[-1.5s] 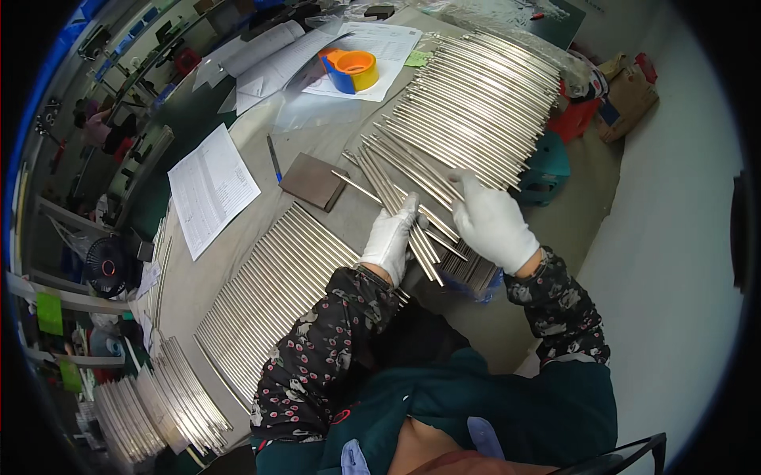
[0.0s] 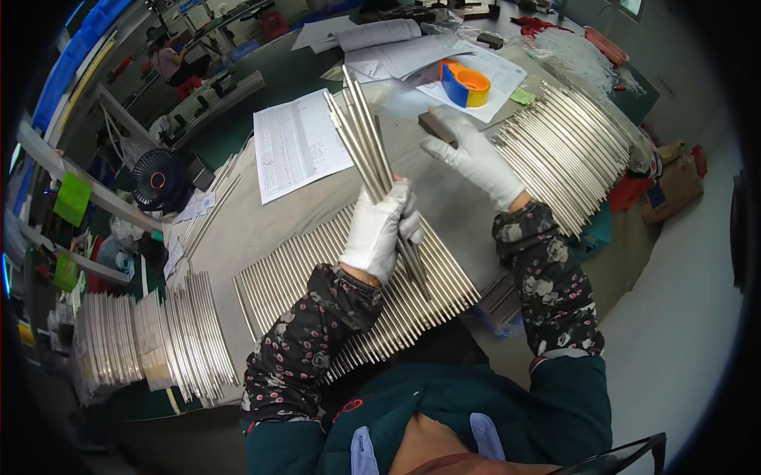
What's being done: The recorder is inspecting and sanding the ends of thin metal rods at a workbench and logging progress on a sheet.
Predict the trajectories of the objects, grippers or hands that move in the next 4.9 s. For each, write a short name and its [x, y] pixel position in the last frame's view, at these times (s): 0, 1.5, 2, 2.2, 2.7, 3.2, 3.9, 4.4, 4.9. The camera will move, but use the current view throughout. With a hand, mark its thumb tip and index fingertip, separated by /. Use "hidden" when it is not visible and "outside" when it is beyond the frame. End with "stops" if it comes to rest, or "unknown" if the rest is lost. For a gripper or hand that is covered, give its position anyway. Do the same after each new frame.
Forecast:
bunch of thin metal rods: [378, 184] hidden [472, 243] [469, 241] [463, 246] [469, 242] [468, 244] [472, 243] [474, 248]
right hand: [427, 148]/[431, 110] [548, 282]/[543, 276] [540, 264]/[511, 257] [540, 261]/[509, 252] [538, 273]/[508, 267] [538, 271]/[513, 265] [534, 275]/[510, 268] [536, 275]/[518, 267] [494, 182]/[505, 158]

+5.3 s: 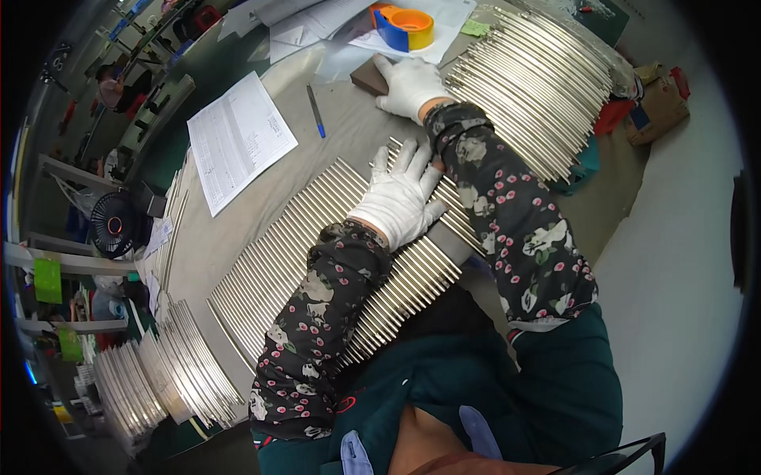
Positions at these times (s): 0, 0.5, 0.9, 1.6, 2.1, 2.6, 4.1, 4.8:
brown sanding block: [373, 77] [520, 233] [482, 235] [513, 257] [494, 248] [512, 242] [537, 168] [478, 106]
bunch of thin metal rods: [438, 192] [444, 202] [434, 196] [436, 197] [440, 200] [444, 205] [443, 203] [523, 177]
right hand: [377, 99]/[380, 54] [517, 262]/[520, 212] [488, 272]/[481, 231] [515, 284]/[508, 246] [500, 280]/[491, 240] [512, 270]/[505, 229] [533, 197]/[552, 152] [506, 226]/[534, 163]

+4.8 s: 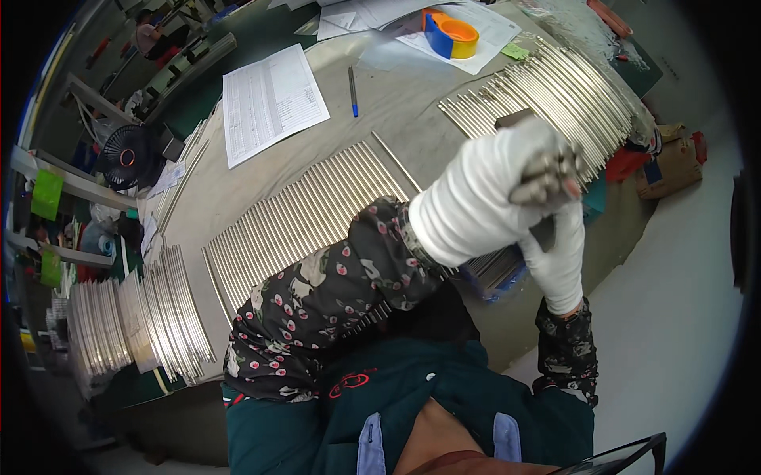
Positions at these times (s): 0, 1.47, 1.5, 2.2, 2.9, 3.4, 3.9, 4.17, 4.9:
brown sanding block: [515, 121] [529, 144] [529, 144] [529, 144] [525, 135] [510, 240] [487, 209] [533, 253] [500, 222]
bunch of thin metal rods: [548, 176] [443, 193] stops
left hand: [565, 218]/[565, 197] [447, 221]/[462, 176] [443, 223]/[460, 178] unknown
right hand: [518, 231]/[554, 179] [492, 263]/[490, 263] [489, 269]/[487, 271] [471, 276]/[469, 275] [514, 150]/[535, 114] [498, 266]/[506, 222] [487, 245]/[490, 199] [517, 280]/[527, 239] [498, 250]/[503, 211]

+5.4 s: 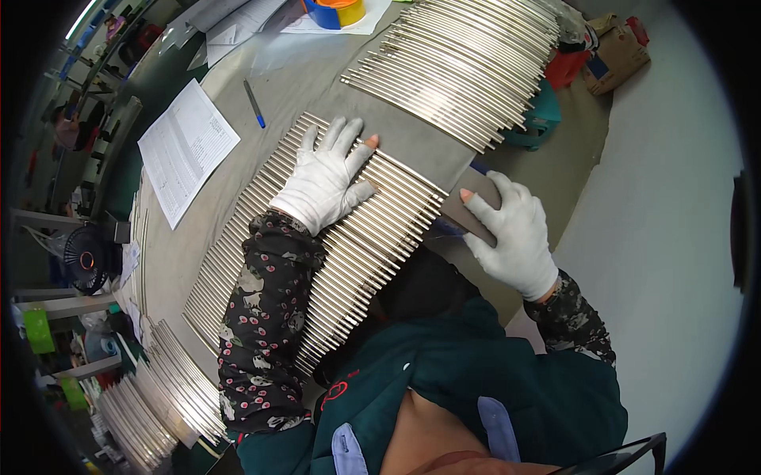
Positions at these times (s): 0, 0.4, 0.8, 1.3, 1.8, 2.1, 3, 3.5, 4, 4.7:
brown sanding block: [474, 204] [493, 205] [500, 197] [518, 146] [488, 162] [507, 142] [461, 190] [496, 156] [504, 170] [469, 186]
left hand: [374, 190]/[369, 140] [407, 181]/[410, 158] [420, 183]/[413, 170] [427, 168]/[420, 168] [428, 167]/[420, 168] [427, 168]/[410, 171] [427, 173]/[415, 171] [422, 173]/[416, 166] [409, 192]/[409, 175] [416, 189]/[412, 179]
right hand: [474, 238]/[469, 196] [490, 236]/[489, 193] [495, 229]/[496, 185] [501, 185]/[501, 143] [489, 192]/[485, 152] [494, 181]/[492, 142] [478, 201]/[467, 162] [498, 183]/[495, 143] [502, 199]/[502, 156] [480, 211]/[475, 171]

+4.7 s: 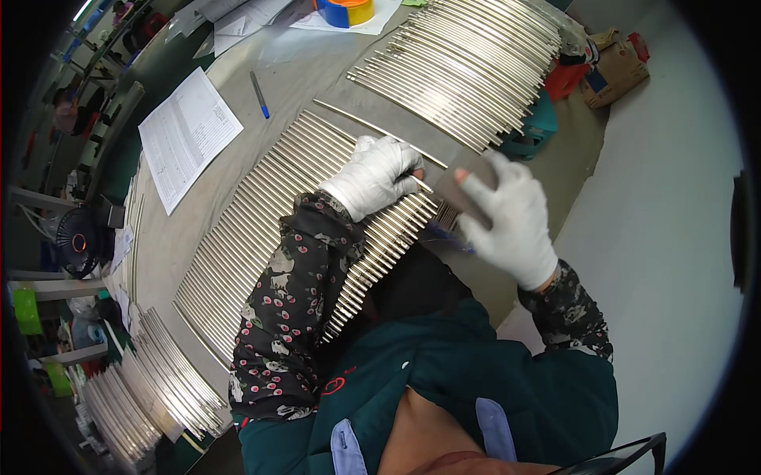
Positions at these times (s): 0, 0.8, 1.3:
brown sanding block: [467, 186] [462, 196] [492, 176]
right hand: [477, 211]/[474, 171] [472, 219]/[468, 177] [489, 206]/[490, 163]

